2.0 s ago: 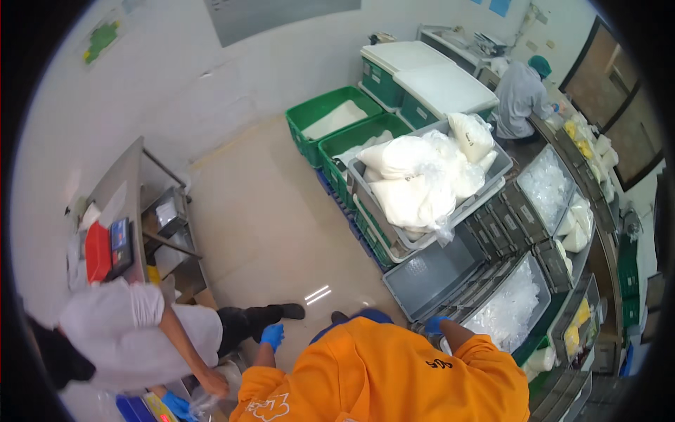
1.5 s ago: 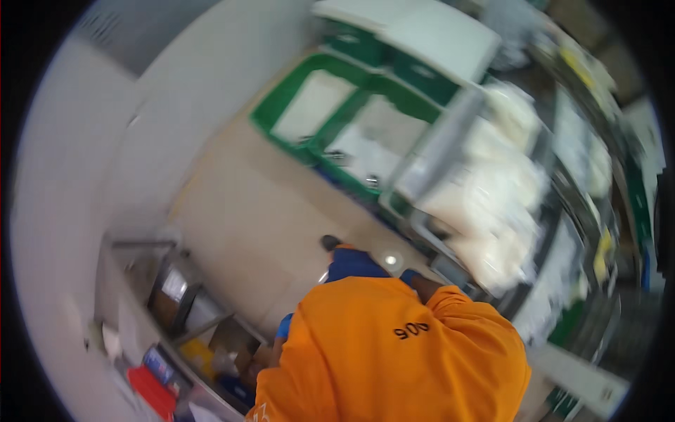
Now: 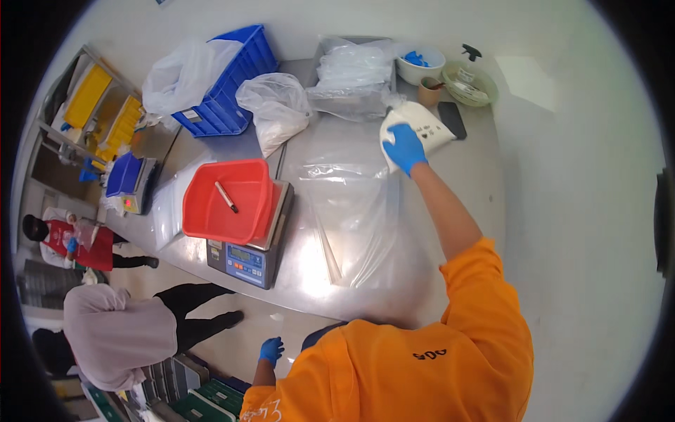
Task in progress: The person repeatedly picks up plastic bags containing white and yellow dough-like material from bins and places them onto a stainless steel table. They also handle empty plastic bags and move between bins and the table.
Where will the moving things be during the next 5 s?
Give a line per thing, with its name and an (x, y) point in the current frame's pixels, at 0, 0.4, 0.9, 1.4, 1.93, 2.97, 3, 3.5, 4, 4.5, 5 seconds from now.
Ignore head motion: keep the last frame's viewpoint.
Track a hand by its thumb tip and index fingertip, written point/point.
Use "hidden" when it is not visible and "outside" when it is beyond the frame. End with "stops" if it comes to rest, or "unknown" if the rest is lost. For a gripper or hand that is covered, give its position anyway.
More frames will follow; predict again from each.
large labelled bag of white powder: (420, 135) (417, 148) (427, 183) (485, 161) (336, 389) (175, 403) (173, 401) (137, 364) (114, 331) (96, 344) (99, 349)
left hand: (280, 337)/(282, 337) (311, 351)/(312, 350) (338, 320)/(331, 310) (364, 243)/(363, 222) (305, 358)/(299, 349) (182, 418)/(176, 398) (179, 416)/(173, 396) (137, 380)/(139, 375) (131, 373)/(136, 377) (115, 353)/(120, 356) (117, 365)/(122, 367)
right hand: (388, 142)/(393, 132) (387, 145)/(394, 132) (404, 185)/(409, 172) (505, 149)/(507, 140) (355, 378)/(355, 370) (166, 400)/(163, 395) (164, 398)/(160, 394) (135, 360)/(133, 358) (111, 330)/(111, 328) (94, 341)/(94, 341) (96, 346)/(96, 346)

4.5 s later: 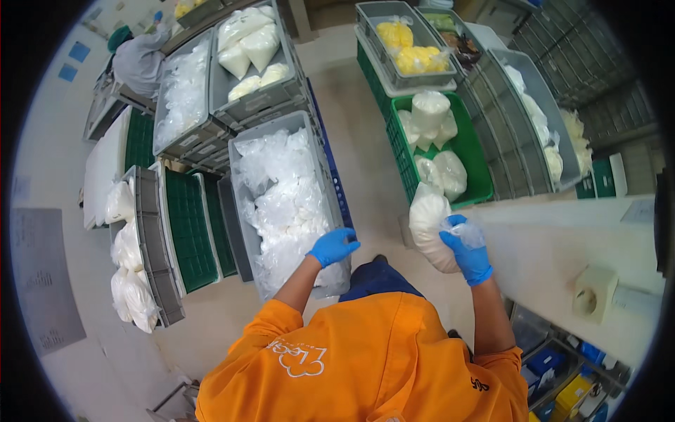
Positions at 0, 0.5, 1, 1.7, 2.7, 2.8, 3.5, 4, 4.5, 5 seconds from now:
large labelled bag of white powder: (432, 225) (435, 183) (402, 59) outside outside outside outside outside stops
left hand: (357, 244)/(352, 233) (351, 192)/(346, 188) (304, 39)/(299, 38) outside outside outside outside outside outside/(179, 7) outside
right hand: (440, 237)/(447, 223) (449, 191)/(452, 186) (411, 56)/(415, 54) outside outside outside outside outside outside outside

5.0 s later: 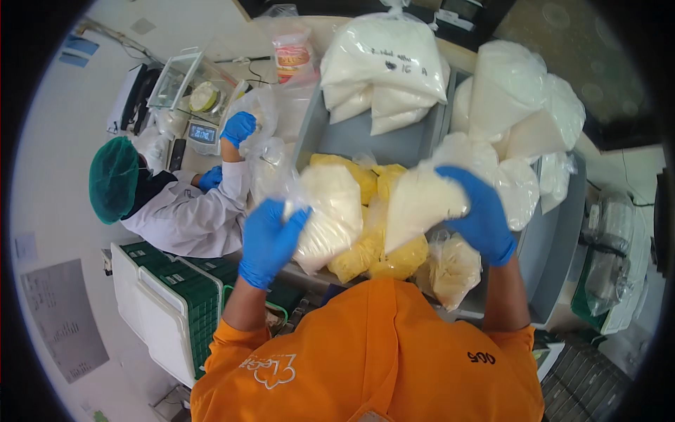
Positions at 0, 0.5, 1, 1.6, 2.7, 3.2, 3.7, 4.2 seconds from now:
small cream-colored bag: (327, 213) (342, 125) (344, 133) stops
small cream-colored bag: (424, 203) (372, 140) (384, 147) stops
small cream-colored bag: (456, 269) (456, 269) (456, 269) (456, 269) (406, 147) (430, 158) stops
small cream-colored bag: hidden hidden hidden hidden (468, 264) (468, 265) (352, 112) (345, 121)
small cream-colored bag: hidden hidden hidden hidden (433, 271) (433, 271) (434, 271) (467, 261)
left hand: (305, 211)/(297, 204) (336, 137)/(326, 118) (351, 205)/(353, 180) (363, 175)/(374, 157) (398, 150)/(389, 110) (426, 189)/(421, 169) (333, 146)/(339, 116) (329, 132)/(316, 109)
right hand: (439, 216)/(443, 171) (377, 159)/(381, 135) (404, 209)/(412, 188) (381, 216)/(382, 196) (469, 278)/(477, 265) (474, 268)/(487, 248) (440, 275)/(458, 247) (481, 279)/(490, 248)

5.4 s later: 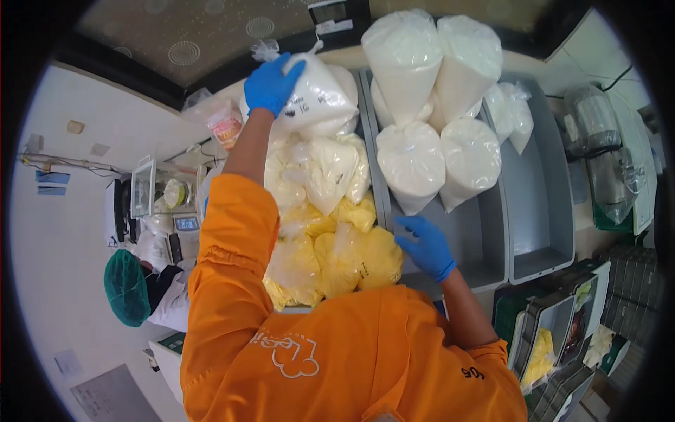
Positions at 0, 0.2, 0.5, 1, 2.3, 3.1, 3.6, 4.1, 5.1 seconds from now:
left hand: (306, 64)/(288, 53) (296, 62)/(284, 55) (291, 140)/(281, 132) (310, 182)/(286, 150) (550, 285)/(555, 270) (535, 378)/(533, 377) (506, 391)/(506, 385) outside outside
right hand: (398, 239)/(400, 219) (408, 238)/(409, 219) (443, 247)/(444, 231) (417, 247)/(416, 228) (561, 326)/(564, 322) (505, 406)/(500, 407) outside outside outside

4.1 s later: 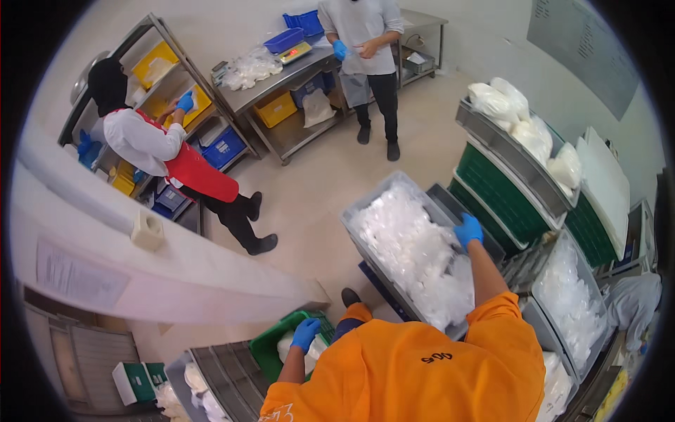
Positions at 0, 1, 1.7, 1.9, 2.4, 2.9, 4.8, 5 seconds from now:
loose clear plastic bags: hidden hidden (405, 16) (405, 16) (405, 16) (405, 16) (376, 17) (380, 15)
left hand: (319, 321)/(319, 320) (269, 187)/(269, 193) (376, 82)/(378, 86) (420, 62)/(422, 67) (444, 48)/(442, 50) (415, 24)/(410, 24) (378, 17)/(373, 16) (379, 13)/(376, 12)
right hand: (460, 228)/(466, 220) (368, 133)/(371, 137) (457, 145)/(457, 148) (446, 153)/(447, 155) (492, 118)/(494, 121) (487, 70)/(485, 71) (441, 19)/(440, 17) (442, 19)/(441, 17)

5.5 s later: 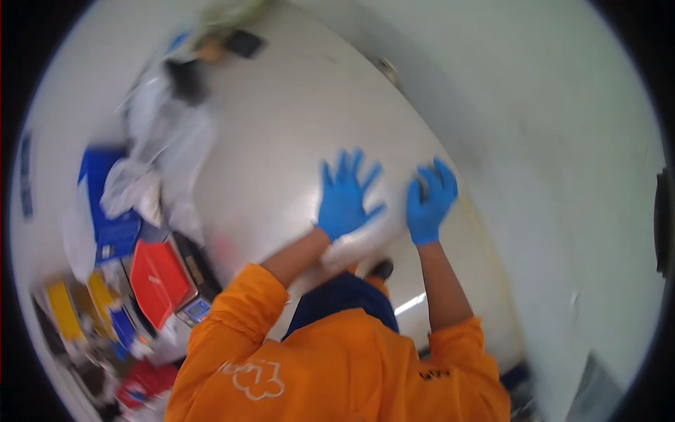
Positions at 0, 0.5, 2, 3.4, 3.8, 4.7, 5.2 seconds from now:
stack of clear plastic bags: hidden hidden (459, 251) (324, 188) (333, 192) (323, 164) (319, 176)
left hand: (382, 204)/(378, 165) (383, 143)/(384, 110) (393, 153)/(388, 126) (323, 219)/(307, 225) (340, 234)/(335, 232) (344, 229)/(353, 234) (356, 241)/(340, 250)
right hand: (420, 184)/(427, 172) (406, 274)/(404, 277) (460, 280)/(463, 258) (335, 173)/(330, 160) (382, 241)/(351, 217) (359, 86)/(354, 88) (353, 83)/(349, 68)

